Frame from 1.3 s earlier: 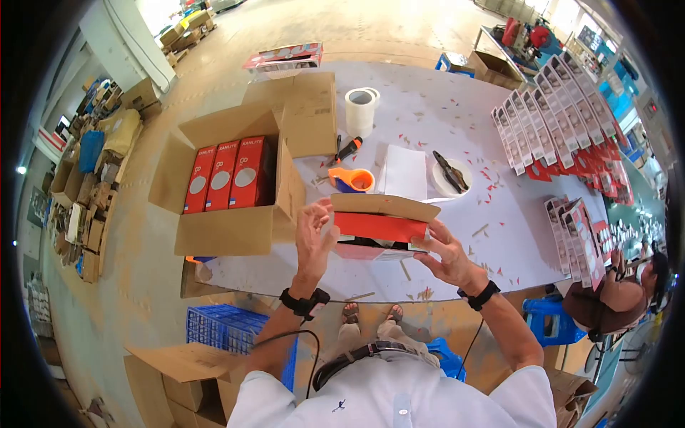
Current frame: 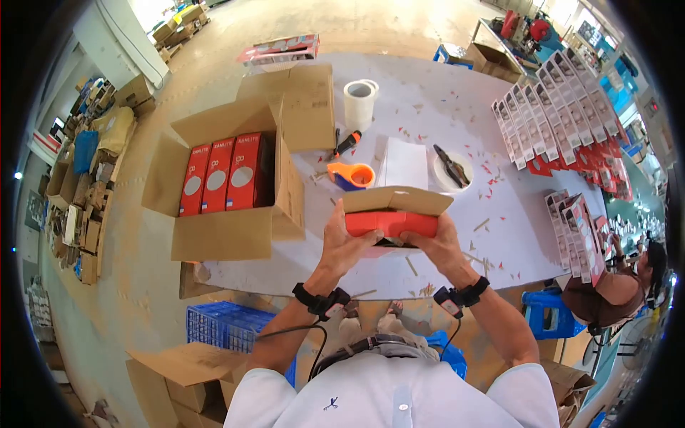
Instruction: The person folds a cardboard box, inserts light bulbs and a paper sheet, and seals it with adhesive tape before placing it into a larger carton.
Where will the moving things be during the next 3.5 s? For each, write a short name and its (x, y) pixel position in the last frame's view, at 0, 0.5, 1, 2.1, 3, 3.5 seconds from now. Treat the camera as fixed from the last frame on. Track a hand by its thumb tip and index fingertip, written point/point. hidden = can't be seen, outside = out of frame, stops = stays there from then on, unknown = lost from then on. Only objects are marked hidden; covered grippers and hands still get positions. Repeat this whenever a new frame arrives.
left hand: (380, 233)/(366, 202) (378, 231)/(366, 200) (377, 231)/(367, 202) (365, 251)/(367, 220) (358, 239)/(366, 218) (360, 252)/(370, 224)
right hand: (402, 236)/(412, 206) (410, 232)/(413, 201) (419, 233)/(416, 206) (419, 254)/(418, 229) (429, 242)/(418, 220) (426, 254)/(416, 229)

